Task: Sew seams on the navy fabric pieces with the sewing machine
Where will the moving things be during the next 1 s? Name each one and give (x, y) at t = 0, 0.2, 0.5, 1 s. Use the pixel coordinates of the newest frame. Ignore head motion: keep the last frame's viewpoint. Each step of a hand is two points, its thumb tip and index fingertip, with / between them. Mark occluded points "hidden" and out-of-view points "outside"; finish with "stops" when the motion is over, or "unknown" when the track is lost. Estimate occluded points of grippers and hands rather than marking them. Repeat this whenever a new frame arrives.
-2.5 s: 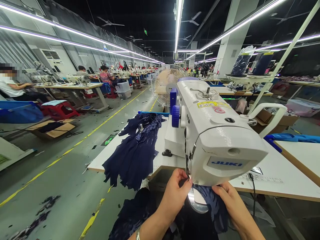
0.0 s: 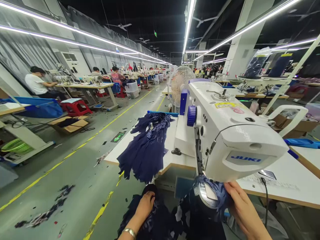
left hand: (153, 197)/(156, 197) (154, 195)/(157, 193) (165, 186)/(168, 186) (197, 179)/(196, 172)
right hand: (225, 182)/(220, 171) (225, 182)/(220, 170) (225, 182)/(219, 173) (219, 183)/(217, 185)

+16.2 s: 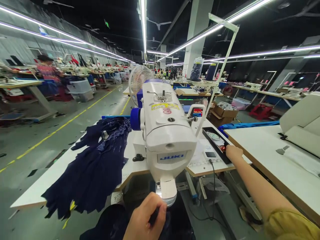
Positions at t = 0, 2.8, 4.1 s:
small dark hex key: hidden (189, 182) (179, 187)
left hand: (164, 206)/(163, 217) (161, 186)/(158, 197) (159, 186)/(156, 193)
right hand: (224, 151)/(227, 149) (192, 185)/(186, 182) (184, 187)/(180, 188)

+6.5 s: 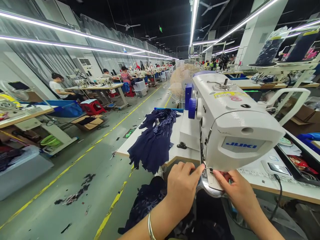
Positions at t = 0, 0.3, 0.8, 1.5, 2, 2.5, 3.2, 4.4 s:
small dark hex key: (204, 165) (205, 166) (205, 166) (205, 167) hidden hidden (207, 173) (201, 182)
left hand: (198, 172)/(203, 166) (201, 175)/(206, 169) (201, 174)/(206, 172) (200, 173)/(206, 172) (201, 170)/(203, 176) (206, 170)/(208, 179) (206, 176)/(204, 184) (200, 176)/(201, 185)
right hand: (215, 172)/(219, 179) (217, 172)/(218, 177) (216, 172)/(218, 177) (216, 171)/(216, 175) (217, 170)/(216, 174) (216, 170)/(220, 180) (216, 170)/(218, 178) (225, 176)/(224, 185)

